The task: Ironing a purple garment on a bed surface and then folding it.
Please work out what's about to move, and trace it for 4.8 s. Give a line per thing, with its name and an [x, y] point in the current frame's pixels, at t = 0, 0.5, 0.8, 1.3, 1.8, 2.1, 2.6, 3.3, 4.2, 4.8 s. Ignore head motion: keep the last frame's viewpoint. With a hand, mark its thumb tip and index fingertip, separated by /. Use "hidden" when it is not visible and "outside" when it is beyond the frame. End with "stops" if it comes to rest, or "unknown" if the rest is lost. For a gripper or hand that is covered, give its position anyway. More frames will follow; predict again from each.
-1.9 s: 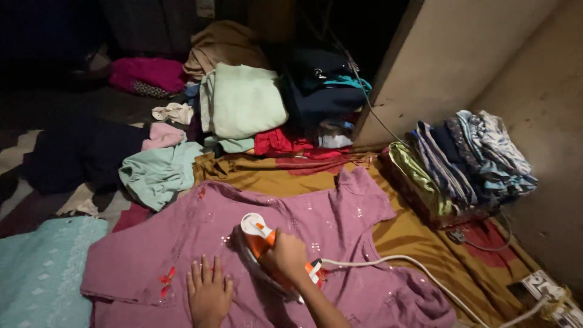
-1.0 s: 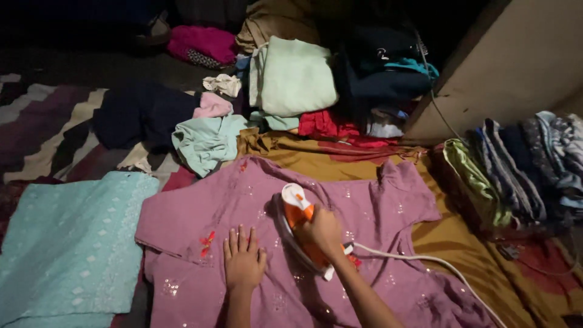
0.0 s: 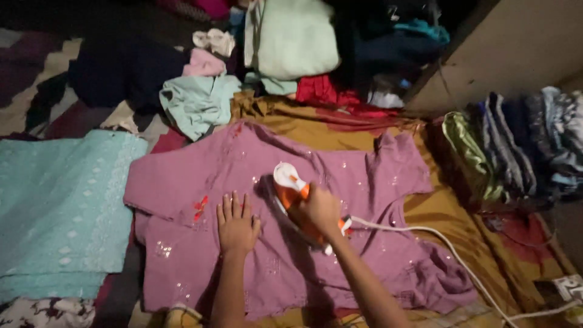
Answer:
orange and white iron: [302, 208] [297, 173] [295, 179] [303, 237] [299, 242] [297, 219] [289, 174] [296, 211] [296, 232] [290, 176]
right hand: [303, 202]/[310, 195] [297, 161]/[302, 156] [298, 171]/[303, 163] [310, 233]/[313, 223] [303, 241]/[310, 229] [290, 212]/[304, 206] [291, 166]/[297, 161] [295, 203]/[302, 197] [290, 226]/[302, 221] [290, 166]/[296, 161]

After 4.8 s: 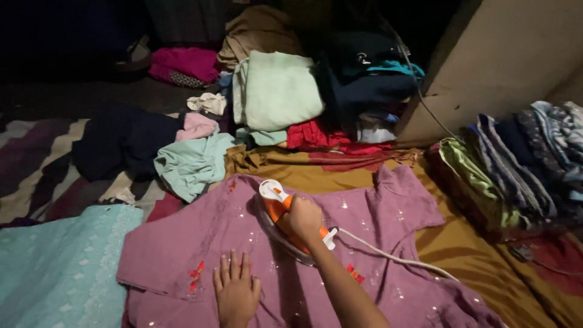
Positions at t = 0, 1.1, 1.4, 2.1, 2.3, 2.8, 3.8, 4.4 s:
orange and white iron: [290, 221] [316, 297] [330, 312] [356, 228] [359, 213] [367, 241] [356, 230] [338, 257]
right hand: [288, 211]/[295, 205] [315, 291]/[322, 278] [323, 313]/[338, 297] [353, 222]/[359, 211] [356, 207]/[363, 198] [369, 238]/[373, 225] [353, 214]/[361, 210] [336, 250]/[344, 240]

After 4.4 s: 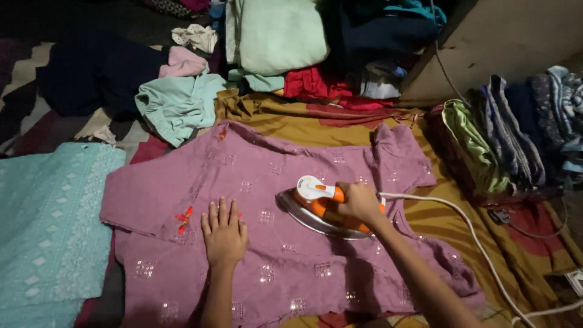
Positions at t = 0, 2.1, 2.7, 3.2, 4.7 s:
orange and white iron: [330, 208] [513, 235] [509, 222] stops
purple embroidered garment: [273, 228] [273, 228] [286, 206] [282, 211] [279, 222]
left hand: [241, 221]/[233, 199] [244, 227]/[239, 211] [286, 274]/[274, 234] [242, 227]/[238, 233] [39, 155]/[23, 169]
right hand: [331, 201]/[338, 192] [494, 251]/[506, 248] [486, 299]/[497, 290] [355, 260]/[377, 244] [264, 280]/[283, 254]

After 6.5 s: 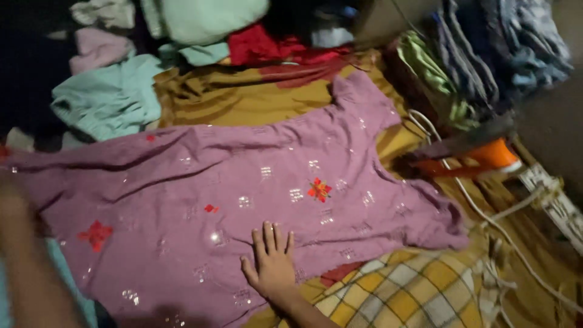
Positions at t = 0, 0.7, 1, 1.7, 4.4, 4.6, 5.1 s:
orange and white iron: [468, 155] [468, 155] [471, 174] [491, 167] [495, 165] stops
purple embroidered garment: [232, 208] [237, 202] [237, 202] [237, 202] [246, 243] [257, 242] [264, 234]
left hand: [77, 189]/[32, 187] [381, 208]/[370, 175] [390, 235]/[378, 190] [389, 241]/[373, 192] unknown
right hand: [244, 261]/[258, 230] [508, 194]/[535, 198] [480, 184]/[496, 172] [495, 183]/[503, 167] [463, 199]/[437, 184] [470, 230]/[446, 213] [474, 257]/[465, 234]

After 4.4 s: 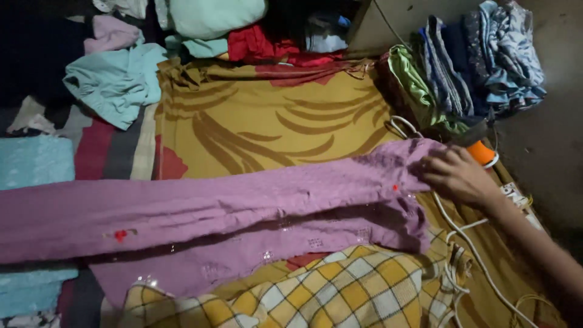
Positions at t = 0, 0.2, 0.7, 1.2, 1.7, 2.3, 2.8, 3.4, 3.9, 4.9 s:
purple embroidered garment: [223, 217] [235, 217] [243, 210] [260, 203] [247, 209] [249, 217] [219, 221] [239, 225] [238, 214] [235, 221]
right hand: [434, 187]/[410, 171] [437, 217]/[416, 199] [440, 244]/[434, 221] [384, 198]/[392, 165] [318, 200]/[331, 176] [312, 194]/[321, 173] [289, 188]/[297, 165] [257, 170]/[259, 157] [240, 197]/[240, 174] [239, 200]/[240, 178]

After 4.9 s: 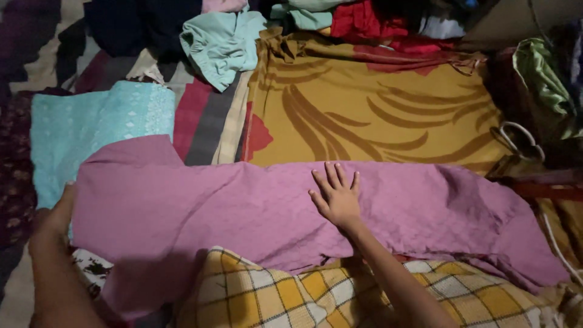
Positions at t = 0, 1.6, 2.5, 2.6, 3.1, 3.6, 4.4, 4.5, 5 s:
right hand: [312, 193]/[316, 172] [315, 197]/[317, 174] [322, 173]/[325, 167] [321, 171]/[324, 163] [321, 166]/[323, 161] [320, 165]/[322, 159] [320, 167]/[323, 160] [322, 168]/[324, 161] [320, 163]/[323, 157]

